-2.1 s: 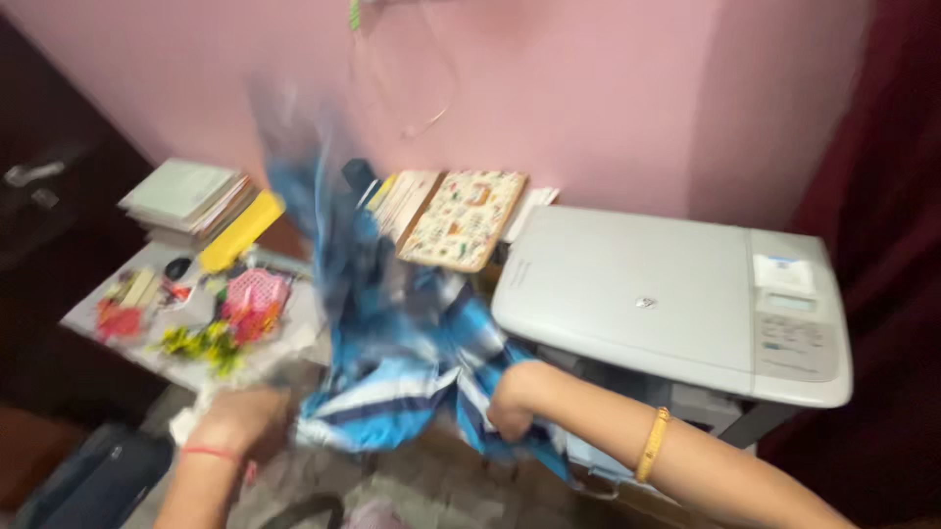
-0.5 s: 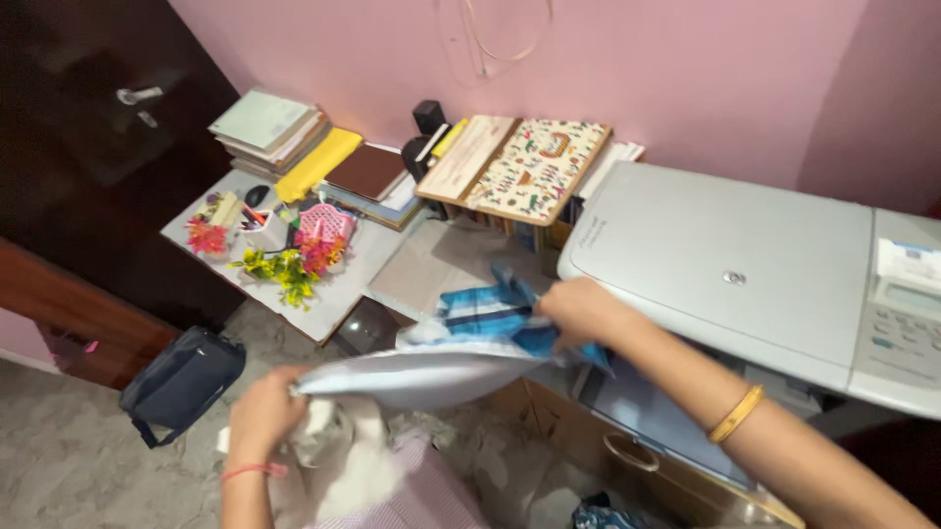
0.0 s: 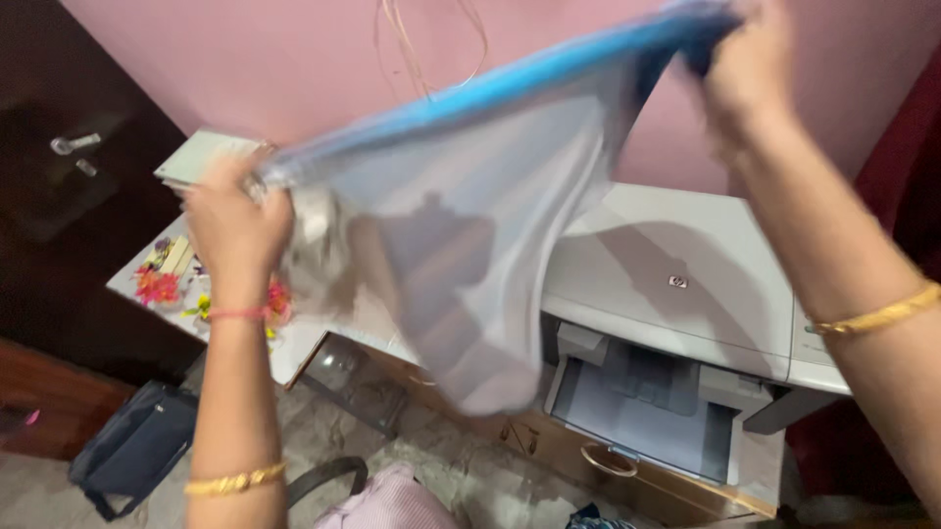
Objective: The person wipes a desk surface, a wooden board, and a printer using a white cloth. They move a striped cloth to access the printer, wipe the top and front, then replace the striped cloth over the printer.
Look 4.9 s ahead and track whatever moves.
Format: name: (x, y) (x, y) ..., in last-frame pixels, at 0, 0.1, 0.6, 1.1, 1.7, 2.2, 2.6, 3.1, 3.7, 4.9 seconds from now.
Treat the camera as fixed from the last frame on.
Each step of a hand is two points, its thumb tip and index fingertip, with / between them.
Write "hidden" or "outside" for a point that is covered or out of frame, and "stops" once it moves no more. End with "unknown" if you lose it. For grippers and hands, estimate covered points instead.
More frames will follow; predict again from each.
blue striped cloth: (485, 213) (494, 127) (759, 198) (687, 343) (702, 312) (707, 290) (696, 311) (709, 305) (634, 270) (672, 253)
white cloth: (316, 247) (292, 137) (403, 329) (394, 402) (580, 312) (583, 311) (542, 352) (549, 360) (499, 316) (528, 242)
left hand: (267, 193)/(264, 157) (230, 111)/(217, 49) (467, 314)/(478, 279) (471, 399)/(489, 376) (627, 235)/(611, 217) (579, 229)/(578, 212) (527, 256)/(519, 242) (545, 283)/(513, 259) (516, 250)/(509, 231) (582, 172)/(588, 172)
right hand: (677, 46)/(655, 47) (747, 3)/outside outside (848, 451)/(855, 421) (858, 238)/(869, 251) (837, 199)/(871, 189) (837, 293)/(869, 270) (652, 284)/(637, 253) (564, 206)/(558, 183) (561, 201)/(581, 164)

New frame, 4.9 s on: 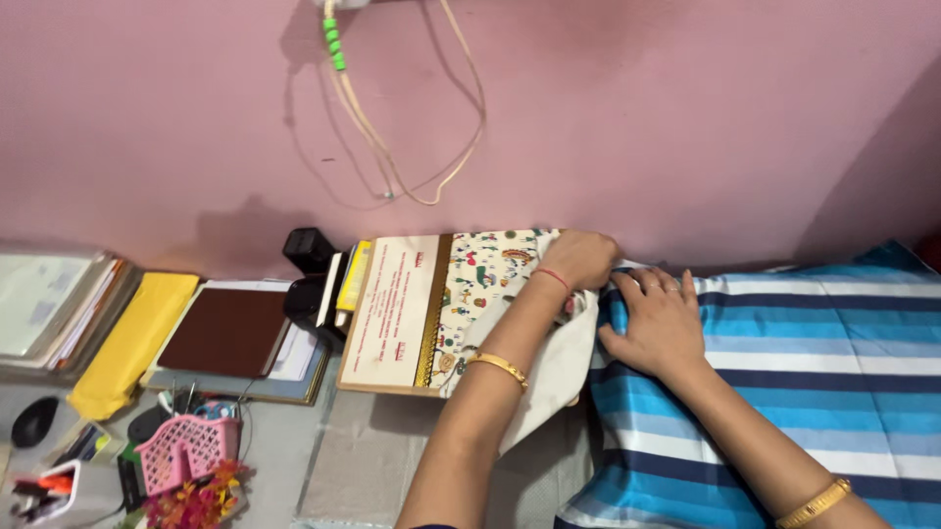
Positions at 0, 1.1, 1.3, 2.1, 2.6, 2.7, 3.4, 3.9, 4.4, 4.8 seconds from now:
blue striped cloth: (779, 397) (794, 399) (787, 389) (761, 387) (770, 396) (766, 401) (802, 430) (802, 405) (804, 418) (801, 408)
white cloth: (551, 367) (536, 359) (534, 360) (528, 356) (526, 354) (526, 360) (560, 377) (544, 349) (539, 359) (544, 332)
left hand: (603, 271)/(606, 268) (606, 281)/(614, 269) (605, 292)/(612, 269) (598, 297)/(608, 283) (605, 294)/(607, 286) (609, 294)/(605, 288) (622, 273)/(624, 274) (637, 252)/(639, 246) (609, 286)/(614, 283) (632, 238)/(633, 230)
right hand: (608, 331)/(619, 277) (626, 331)/(629, 291) (627, 345)/(625, 297) (622, 355)/(616, 304) (623, 388)/(618, 331) (618, 427)/(625, 377) (563, 471)/(568, 451) (632, 389)/(665, 347) (654, 305)/(687, 270) (573, 480)/(583, 436)

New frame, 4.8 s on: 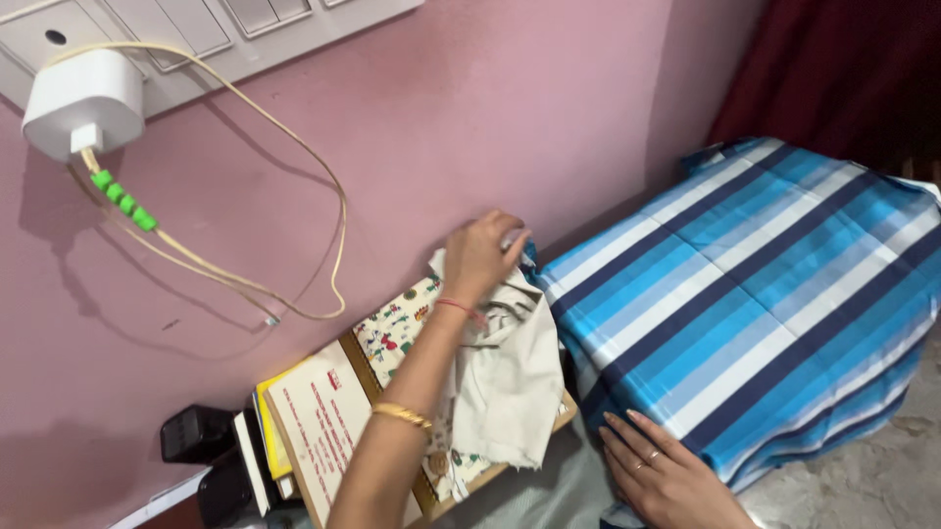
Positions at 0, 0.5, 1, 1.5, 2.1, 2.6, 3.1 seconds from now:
blue striped cloth: (743, 309) (749, 337) (740, 356) (690, 310) (675, 306) (731, 353) (727, 333)
white cloth: (503, 370) (483, 427) (489, 439) (489, 427) (489, 425) (508, 495) (627, 476)
left hand: (526, 238)/(521, 229) (499, 349)/(495, 328) (501, 349)/(493, 332) (492, 333)/(488, 313) (487, 323)/(485, 307) (600, 452)/(583, 463) (587, 393)/(580, 386)
right hand: (616, 489)/(598, 443) (542, 376)/(529, 330) (536, 307)/(524, 285) (515, 269)/(513, 264) (518, 267)/(514, 256) (609, 388)/(592, 348) (563, 336)/(544, 305)

